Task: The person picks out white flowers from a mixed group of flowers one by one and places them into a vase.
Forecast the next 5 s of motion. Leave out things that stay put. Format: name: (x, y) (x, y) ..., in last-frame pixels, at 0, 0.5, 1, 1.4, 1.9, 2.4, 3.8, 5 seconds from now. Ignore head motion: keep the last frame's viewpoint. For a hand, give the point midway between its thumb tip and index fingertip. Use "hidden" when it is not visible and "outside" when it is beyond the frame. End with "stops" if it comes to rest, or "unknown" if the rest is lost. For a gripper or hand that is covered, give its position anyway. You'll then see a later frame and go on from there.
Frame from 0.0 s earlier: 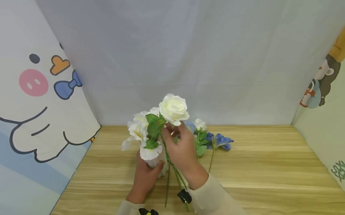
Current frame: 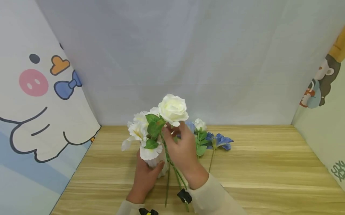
open white rose with leafy stem: (173, 110) (172, 112) (171, 117) (167, 116) stops
right hand: (162, 124) (161, 122) (161, 126) (168, 130) (186, 135) (197, 138) (194, 159) (193, 159)

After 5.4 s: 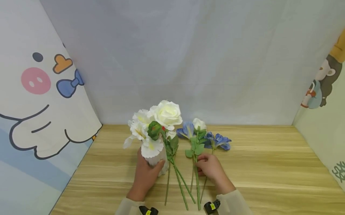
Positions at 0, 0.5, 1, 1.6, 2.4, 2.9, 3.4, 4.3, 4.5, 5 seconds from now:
large white rose with leafy stem: (199, 125) (197, 117) (201, 111) (207, 103) (218, 107) (223, 107) (256, 107) (288, 106) (287, 107) (271, 108)
right hand: (193, 158) (193, 156) (192, 154) (191, 150) (184, 149) (182, 150) (185, 137) (194, 121) (193, 121) (184, 126)

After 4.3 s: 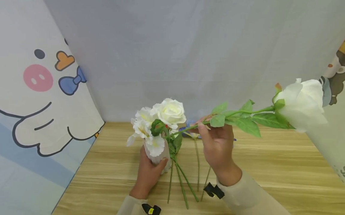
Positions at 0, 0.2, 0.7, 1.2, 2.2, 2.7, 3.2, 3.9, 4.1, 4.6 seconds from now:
large white rose with leafy stem: (300, 106) (299, 107) (281, 108) (259, 112) (219, 98) (200, 97) (197, 96) (195, 95) (177, 103) (177, 110)
right hand: (198, 120) (197, 120) (188, 125) (180, 130) (165, 124) (162, 128) (165, 124) (164, 123) (160, 127) (160, 130)

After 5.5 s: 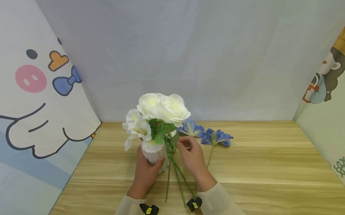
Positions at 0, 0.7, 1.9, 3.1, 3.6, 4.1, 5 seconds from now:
small white rosebud with stem: hidden hidden hidden hidden (187, 121) (207, 115) (238, 116)
right hand: (176, 139) (171, 153) (168, 156) (170, 154) (174, 152) (184, 146) (195, 140)

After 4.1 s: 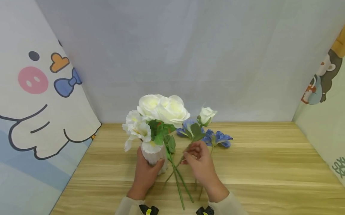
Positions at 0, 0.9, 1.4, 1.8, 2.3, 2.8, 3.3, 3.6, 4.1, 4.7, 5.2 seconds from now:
small white rosebud with stem: (206, 116) (237, 117) (242, 116) (249, 115) (254, 100) (240, 91) (213, 83) (198, 85) (186, 85) (170, 100) (170, 101)
right hand: (184, 147) (195, 140) (197, 138) (201, 132) (202, 118) (190, 116) (175, 114) (167, 117) (166, 116) (156, 128) (161, 121)

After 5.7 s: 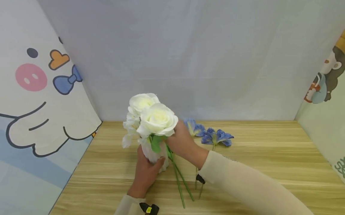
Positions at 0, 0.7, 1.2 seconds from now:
right hand: (157, 125) (156, 127) (164, 131)

